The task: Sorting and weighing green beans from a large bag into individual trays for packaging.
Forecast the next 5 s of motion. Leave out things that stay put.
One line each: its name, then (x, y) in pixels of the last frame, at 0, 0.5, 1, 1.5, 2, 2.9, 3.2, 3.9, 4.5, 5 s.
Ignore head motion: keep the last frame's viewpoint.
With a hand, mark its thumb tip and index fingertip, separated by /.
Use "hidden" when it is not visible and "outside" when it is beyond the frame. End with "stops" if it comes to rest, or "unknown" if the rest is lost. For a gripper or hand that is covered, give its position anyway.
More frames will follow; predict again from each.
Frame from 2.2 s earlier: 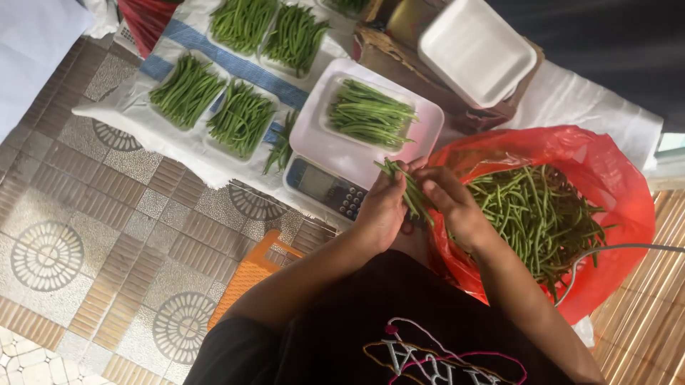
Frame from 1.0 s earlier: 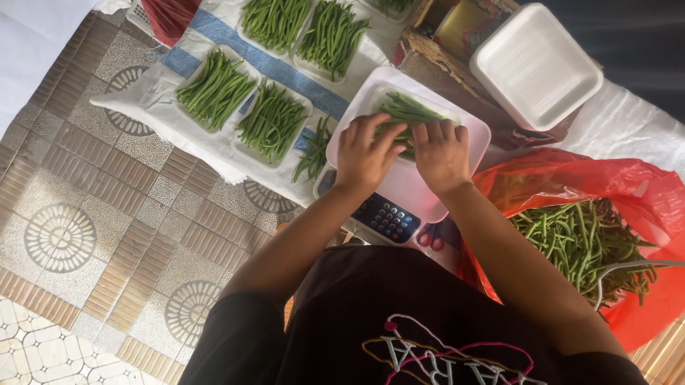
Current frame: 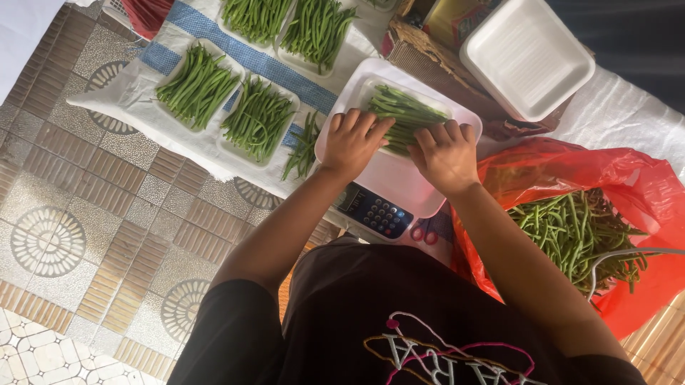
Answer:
left hand: (389, 137)/(386, 123) (387, 138)/(385, 128) (381, 155)/(385, 125) (367, 152)/(354, 121) (333, 151)/(318, 132) (354, 148)/(347, 138) (349, 149)/(343, 142) (332, 128)/(322, 113) (360, 95)/(357, 94) (356, 115)/(361, 104)
right hand: (416, 140)/(424, 141) (420, 138)/(425, 145) (419, 141)/(424, 146) (418, 142)/(421, 145) (430, 127)/(435, 129) (443, 124)/(442, 123) (426, 116)/(430, 116) (474, 107)/(484, 99) (469, 111)/(467, 118) (475, 104)/(475, 112)

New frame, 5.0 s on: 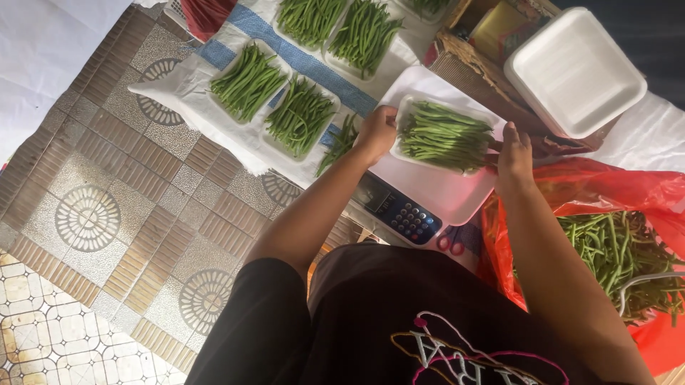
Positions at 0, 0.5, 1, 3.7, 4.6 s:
white foam tray full of green beans: (444, 135) (434, 132) (409, 119) outside outside
white foam tray: (576, 73) (576, 73) (576, 73) (576, 73) (569, 85)
left hand: (392, 124)/(397, 114) (382, 126)/(382, 115) (353, 119)/(351, 109) outside (532, 38)/(532, 38)
right hand: (512, 122)/(510, 130) (519, 110)/(507, 118) (511, 98)/(486, 99) (469, 137)/(466, 132) (538, 266)/(525, 244)

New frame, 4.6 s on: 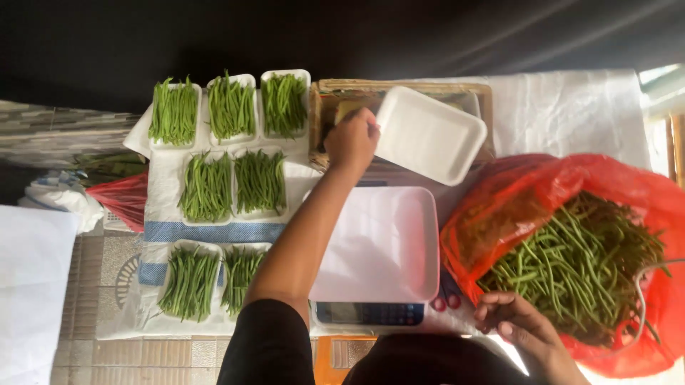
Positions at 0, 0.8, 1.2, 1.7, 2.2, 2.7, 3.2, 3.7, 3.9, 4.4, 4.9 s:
white foam tray: (428, 135) (359, 236) (372, 241) stops
small bunch of green beans: hidden hidden hidden hidden hidden (628, 359) (552, 360) (586, 351) (611, 353) (585, 365) (543, 369)
left hand: (372, 129)/(372, 128) (317, 249)/(313, 239) (330, 260)/(317, 246) (374, 292)/(373, 278) (452, 346)/(455, 335) (646, 359)/(643, 341) (545, 348)/(544, 329) (594, 347)/(582, 320) (619, 351)/(604, 320) (592, 365)/(583, 341) (536, 363)/(530, 342)
right hand: (504, 329)/(484, 302) outside outside (635, 233)/(628, 228) (621, 291)/(613, 284) (623, 362)/(610, 355) (579, 246)/(587, 245) (658, 339)/(650, 346) (664, 363)/(652, 368) (612, 381)/outside (594, 255)/(591, 249)

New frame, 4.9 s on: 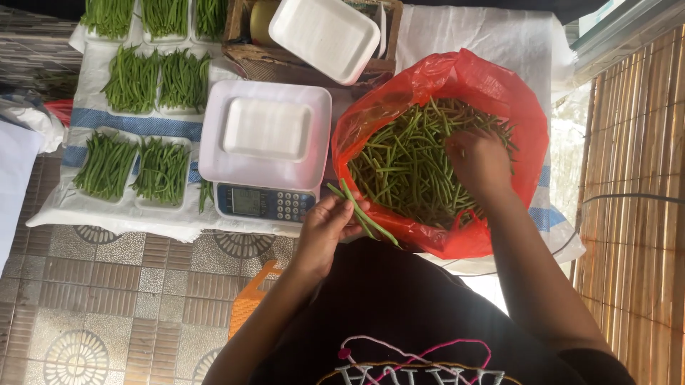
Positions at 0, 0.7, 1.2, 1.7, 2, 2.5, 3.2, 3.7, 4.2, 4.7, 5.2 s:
small bunch of green beans: (362, 213) (366, 214) (374, 192) (399, 206) (398, 223) (382, 214) (369, 219) (380, 209) (382, 198) (373, 207) (395, 197)
left hand: (352, 202)/(359, 194) (356, 202)/(363, 191) (376, 188)/(383, 177) (407, 195)/(411, 191) (398, 206)/(403, 196) (382, 203)/(386, 194) (361, 204)/(364, 196) (376, 197)/(379, 186) (384, 191)/(385, 181) (361, 191)/(364, 185) (390, 184)/(392, 175)
right hand: (451, 148)/(451, 145) (448, 141)/(446, 138) (454, 178)/(453, 172) (400, 186)/(413, 170) (389, 192)/(397, 189) (384, 214)/(382, 203) (426, 134)/(428, 137) (438, 128)/(438, 120) (387, 193)/(384, 187) (450, 125)/(454, 124) (429, 156)/(428, 147)

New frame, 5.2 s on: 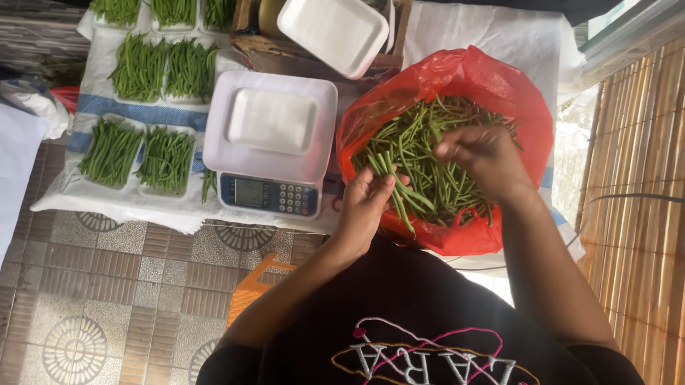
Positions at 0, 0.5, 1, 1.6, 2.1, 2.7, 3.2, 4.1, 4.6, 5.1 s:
small bunch of green beans: (397, 189) (392, 192) (378, 200) (378, 200) (376, 192) (278, 127) (276, 122) (274, 113) stops
a few long green beans: hidden hidden hidden hidden hidden hidden hidden hidden (463, 152) (376, 154)
left hand: (393, 177)/(395, 168) (388, 186)/(392, 176) (374, 191)/(375, 182) (372, 188)/(374, 179) (376, 178)/(378, 170) (263, 114)/(268, 123) (252, 116)/(262, 128) (247, 120)/(241, 125) (395, 173)/(404, 165) (365, 137)/(375, 138)
right hand: (432, 150)/(432, 141) (395, 187)/(395, 180) (387, 191)/(386, 188) (449, 114)/(452, 110) (382, 178)/(378, 172) (381, 154)/(379, 133) (471, 198)/(473, 190) (458, 163)/(461, 162) (484, 159)/(485, 161) (398, 185)/(396, 189)

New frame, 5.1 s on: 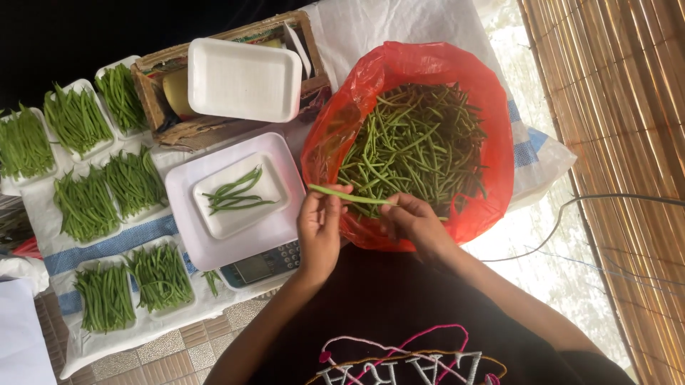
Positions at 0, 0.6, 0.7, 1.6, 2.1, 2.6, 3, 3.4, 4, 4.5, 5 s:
a few long green beans: (349, 196) (312, 203) (314, 203) (336, 213) (349, 193) (350, 189) (352, 203) (344, 201) (352, 192) (243, 211) (243, 200)
left hand: (332, 193)/(340, 186) (290, 197)/(297, 189) (292, 199)/(297, 188) (316, 203)/(321, 195) (348, 197)/(350, 188) (355, 201)/(354, 193) (348, 201)/(351, 200) (341, 193)/(343, 185) (350, 193)/(352, 184) (223, 214)/(230, 211) (218, 213)/(234, 214)
right hand: (384, 208)/(384, 212) (431, 142)/(429, 127) (429, 139)/(428, 131) (440, 136)/(465, 110) (373, 188)/(376, 157) (355, 191)/(352, 170) (360, 205)/(348, 175) (436, 163)/(449, 168) (364, 208)/(368, 199) (367, 187)/(364, 177) (468, 157)/(469, 154)

